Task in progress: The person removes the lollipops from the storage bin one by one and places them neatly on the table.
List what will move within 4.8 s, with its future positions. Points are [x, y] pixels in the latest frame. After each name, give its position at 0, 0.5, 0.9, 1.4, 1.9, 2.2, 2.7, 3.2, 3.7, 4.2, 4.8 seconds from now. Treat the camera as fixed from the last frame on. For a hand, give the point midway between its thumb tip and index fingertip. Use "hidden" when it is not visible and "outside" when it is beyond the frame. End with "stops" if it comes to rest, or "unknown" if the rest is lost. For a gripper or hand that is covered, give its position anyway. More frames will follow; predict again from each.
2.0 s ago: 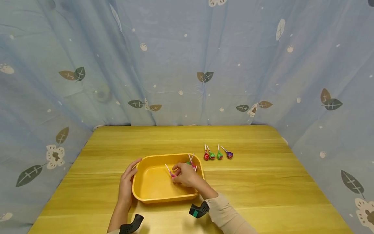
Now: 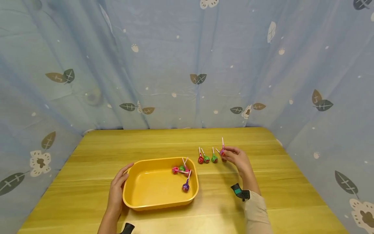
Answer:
pink lollipop: [223, 151] [232, 155] [231, 157] stops
pink lollipop: [176, 170] [176, 170] [176, 170] [176, 170] [176, 170] [176, 170] [176, 170] [176, 170] [176, 170] [176, 170] [168, 174]
right hand: [222, 149] [231, 153] [231, 156] [230, 156] [231, 156] [234, 152] [223, 155] [196, 165] [178, 160] [172, 161] [168, 170]

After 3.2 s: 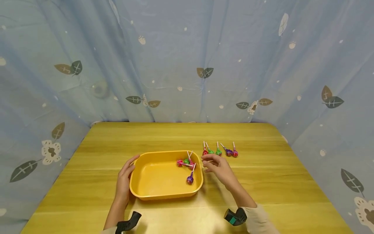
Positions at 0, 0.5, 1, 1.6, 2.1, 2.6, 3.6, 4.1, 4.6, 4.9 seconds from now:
pink lollipop: [181, 163] [181, 163] [181, 163] [173, 167] [168, 167] [169, 171] [197, 156] [210, 156] [236, 149] [242, 148]
right hand: [201, 160] [183, 154] [177, 155] [173, 164] [166, 168] [166, 169] [196, 153] [210, 153] [236, 146] [243, 145]

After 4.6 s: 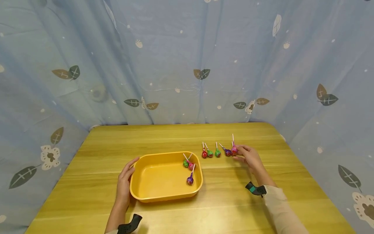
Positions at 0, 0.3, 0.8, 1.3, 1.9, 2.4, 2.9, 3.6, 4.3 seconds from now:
purple lollipop: [190, 179] [190, 179] [190, 179] [190, 179] [190, 179] [190, 179] [190, 179] [190, 179] [177, 177]
right hand: [234, 146] [241, 145] [240, 149] [238, 150] [240, 150] [237, 148] [208, 150] [184, 161] [176, 165]

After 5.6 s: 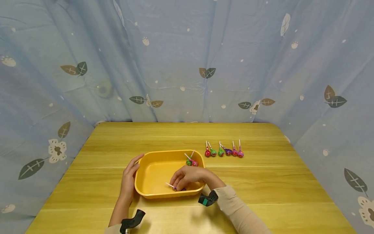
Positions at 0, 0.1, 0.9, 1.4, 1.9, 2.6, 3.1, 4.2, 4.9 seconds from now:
purple lollipop: [175, 188] [177, 189] [180, 180] [187, 167] [203, 163] [224, 160] [241, 157] [245, 153] [244, 155]
right hand: [172, 188] [174, 189] [177, 182] [186, 164] [201, 158] [223, 156] [240, 153] [244, 150] [245, 150]

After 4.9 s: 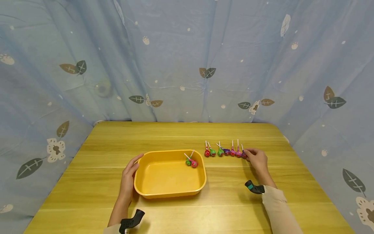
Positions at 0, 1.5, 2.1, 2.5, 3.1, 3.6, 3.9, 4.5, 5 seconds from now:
pink lollipop: [194, 163] [194, 163] [194, 163] [191, 165] [186, 169] [187, 168] [186, 168] [182, 169] [180, 167]
green lollipop: [188, 162] [188, 162] [188, 162] [188, 162] [179, 163] stops
right hand: [244, 150] [197, 154] [190, 157] [186, 162] [183, 166] [183, 162] [183, 163] [180, 168] [178, 168]

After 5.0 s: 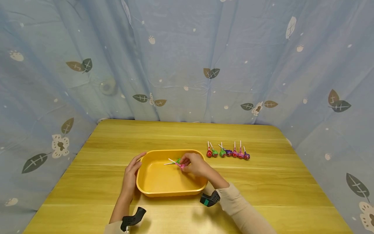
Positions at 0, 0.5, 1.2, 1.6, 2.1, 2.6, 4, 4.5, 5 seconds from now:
pink lollipop: [182, 166] [189, 164] [202, 160] [213, 158] [239, 157] [256, 156] [253, 157] stops
right hand: [180, 167] [186, 164] [198, 159] [211, 156] [238, 155] [253, 155] [254, 154] [229, 150] [194, 151]

